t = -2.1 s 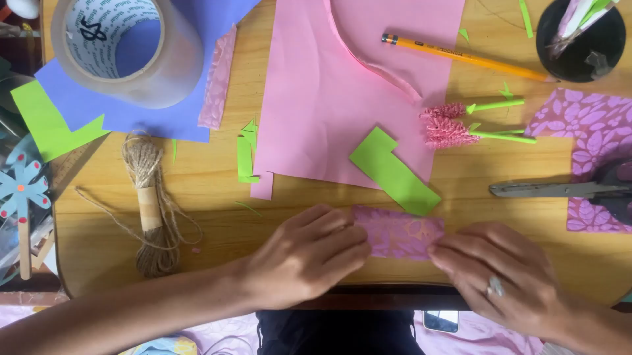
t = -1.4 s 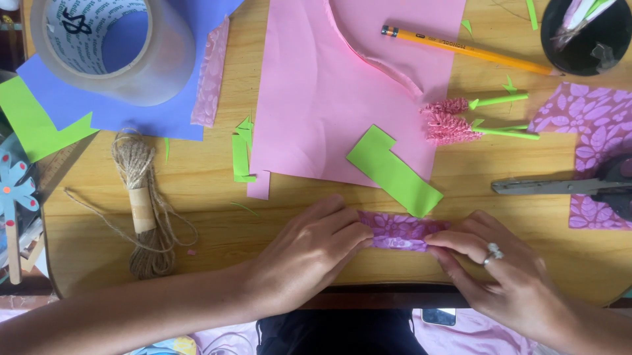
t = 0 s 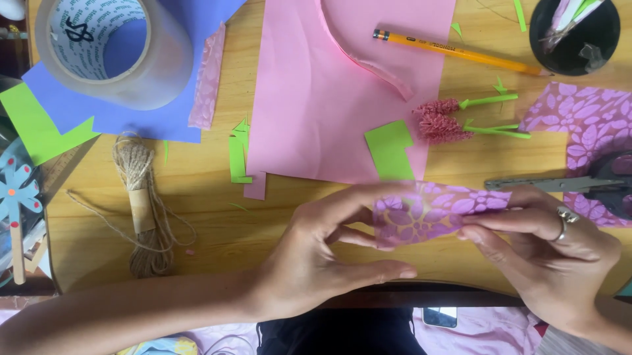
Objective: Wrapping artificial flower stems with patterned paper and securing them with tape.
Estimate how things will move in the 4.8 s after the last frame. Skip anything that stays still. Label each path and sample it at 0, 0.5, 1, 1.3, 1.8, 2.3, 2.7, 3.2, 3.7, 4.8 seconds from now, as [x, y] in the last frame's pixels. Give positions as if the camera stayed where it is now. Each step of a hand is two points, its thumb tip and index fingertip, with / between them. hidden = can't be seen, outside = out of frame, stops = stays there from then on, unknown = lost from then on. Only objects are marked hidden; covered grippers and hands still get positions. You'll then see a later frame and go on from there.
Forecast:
small purple patterned paper piece: [439, 210] [434, 218] [403, 254] [395, 250] [394, 240] [398, 245] [444, 237] [446, 141] [435, 163] [482, 236]
left hand: [409, 280]/[412, 195] [398, 234]/[397, 158] [373, 254]/[363, 259] [361, 264]/[355, 264] [367, 250]/[347, 262] [359, 243]/[368, 239] [411, 245]/[397, 181] [458, 174]/[460, 149] [441, 138]/[444, 123] [459, 225]/[467, 189]
right hand: [469, 232]/[479, 217] [469, 241]/[510, 203] [434, 256]/[433, 248] [435, 272]/[441, 257] [424, 249]/[430, 248] [417, 251]/[409, 229] [448, 239]/[445, 238] [446, 195]/[453, 183] [453, 200]/[459, 189] [463, 212]/[480, 208]

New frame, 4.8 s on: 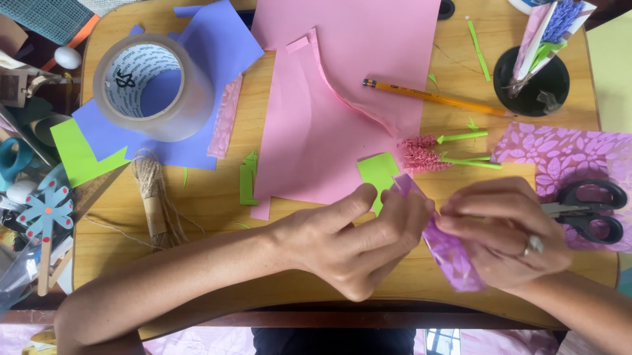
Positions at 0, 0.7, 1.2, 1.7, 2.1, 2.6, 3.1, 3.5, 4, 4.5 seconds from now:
small purple patterned paper piece: [441, 242] [463, 234] [308, 130] [318, 149] [328, 142] [322, 115] [404, 103] [403, 106] [400, 91] [394, 102]
pink paper flowers with green stems: [436, 153] [436, 153] [436, 153] [436, 153] [433, 153] [463, 120] [446, 108] [444, 105] [462, 96] [434, 118]
left hand: [412, 226]/[422, 201] [416, 217]/[416, 222] [320, 159]/[320, 154] [328, 178]/[324, 180] [339, 171]/[339, 166] [333, 147]/[333, 138] [401, 141]/[406, 126] [397, 151]/[404, 138] [384, 129]/[391, 119] [392, 148]/[399, 134]
right hand: [433, 227]/[444, 221] [420, 225]/[437, 212] [443, 187]/[437, 172] [471, 185]/[461, 125] [456, 169]/[451, 149] [459, 160]/[456, 160] [413, 144]/[427, 162] [412, 143]/[428, 160] [428, 135]/[437, 127] [408, 146]/[422, 166]

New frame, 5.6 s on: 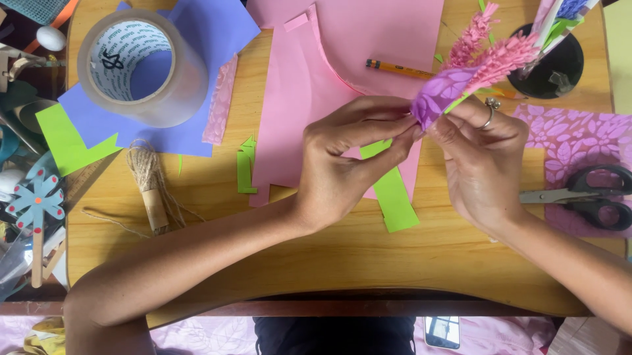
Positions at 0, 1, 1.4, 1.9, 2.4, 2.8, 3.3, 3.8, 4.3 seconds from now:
small purple patterned paper piece: [439, 97] [406, 125] [389, 97] [417, 117] [434, 112] [436, 102] [444, 104] [446, 111] [436, 101]
pink paper flowers with green stems: [479, 67] [441, 77] [405, 50] [432, 77] [430, 80] [421, 74] [423, 81] [427, 81] [417, 73]
left hand: [414, 137]/[420, 121] [418, 150]/[430, 140] [394, 117]/[407, 106] [398, 136]/[414, 117] [414, 146]/[426, 131] [413, 143]/[425, 123] [413, 146]/[423, 121] [413, 147]/[427, 127] [411, 142]/[419, 117]
right hand: [431, 121]/[430, 107] [428, 130]/[421, 119] [421, 129]/[437, 102] [411, 134]/[435, 114] [418, 132]/[435, 123] [424, 120]/[436, 116] [428, 126]/[441, 107] [427, 127]/[434, 124] [426, 119]/[435, 108]

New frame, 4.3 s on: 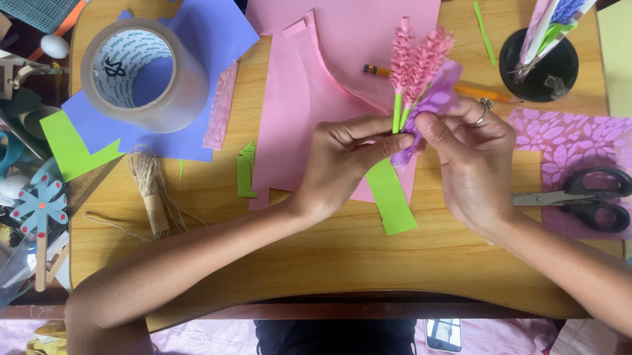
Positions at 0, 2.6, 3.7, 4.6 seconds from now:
small purple patterned paper piece: [433, 104] [446, 135] stops
pink paper flowers with green stems: [412, 77] [376, 121] stops
black-handled scissors: [565, 199] [565, 199] [590, 190] outside
large purple patterned paper sheet: [581, 158] [581, 158] [604, 151] hidden
left hand: [407, 145]/[414, 119] [390, 183]/[375, 188] [602, 92]/outside unknown
right hand: [422, 122]/[431, 111] outside/[604, 223] outside/[624, 166] outside/[602, 218]

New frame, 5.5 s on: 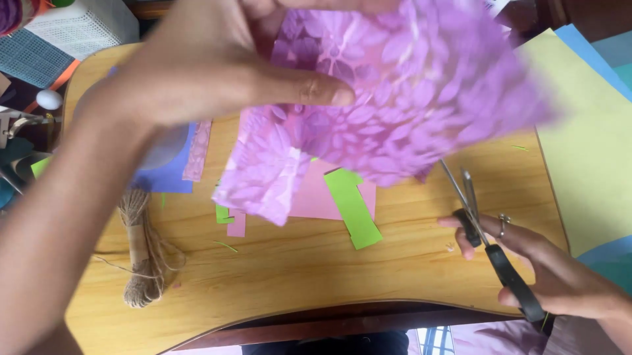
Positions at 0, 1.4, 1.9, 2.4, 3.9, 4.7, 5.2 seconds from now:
black-handled scissors: [481, 235] [459, 251] [457, 236] [444, 232] [453, 218] [449, 213] [458, 210]
large purple patterned paper sheet: [395, 94] [411, 141] [471, 87] [471, 84] [482, 96] [478, 96] [490, 115]
left hand: [346, 98]/[372, 26] [379, 175]/[493, 88] [429, 99]/[385, 69] [426, 129]/[387, 1] [456, 166]/[451, 30] [452, 164]/[443, 28] [456, 188]/[471, 57]
right hand: [496, 297]/[445, 220] [478, 307]/[425, 248] [468, 293]/[425, 244] [451, 292]/[410, 237] [452, 274]/[431, 259] [435, 268]/[423, 250] [441, 267]/[417, 228]

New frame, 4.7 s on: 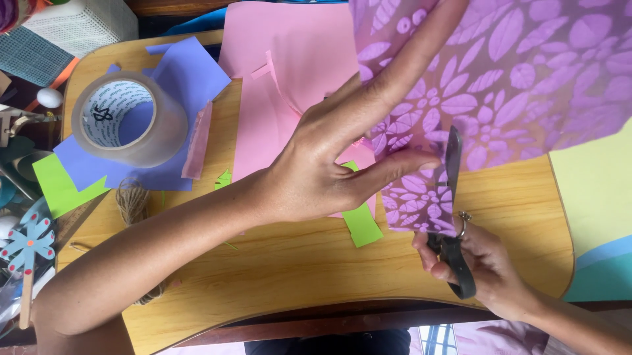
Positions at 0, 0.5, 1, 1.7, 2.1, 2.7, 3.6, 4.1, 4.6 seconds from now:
black-handled scissors: [450, 212] [459, 209] [452, 203] [524, 217] [508, 219] [508, 222] [493, 228] [491, 234] [499, 230]
large purple patterned paper sheet: [479, 94] [491, 113] [482, 114] [426, 93] [418, 126] [414, 131] [412, 142] [415, 139] [419, 141]
left hand: [453, 163]/[442, 24] [456, 188]/[471, 54] [451, 197]/[474, 79] [383, 112]/[396, 5] [377, 144]/[427, 54] [379, 152]/[432, 63] [379, 158]/[442, 82] [388, 159]/[441, 69] [391, 160]/[446, 66]
right hand: [436, 269]/[424, 250] [442, 268]/[418, 228] [428, 257]/[434, 251] [521, 277]/[500, 233] [517, 277]/[489, 231] [523, 276]/[486, 236] [517, 290]/[481, 248] [515, 294]/[477, 251] [520, 293]/[483, 248]

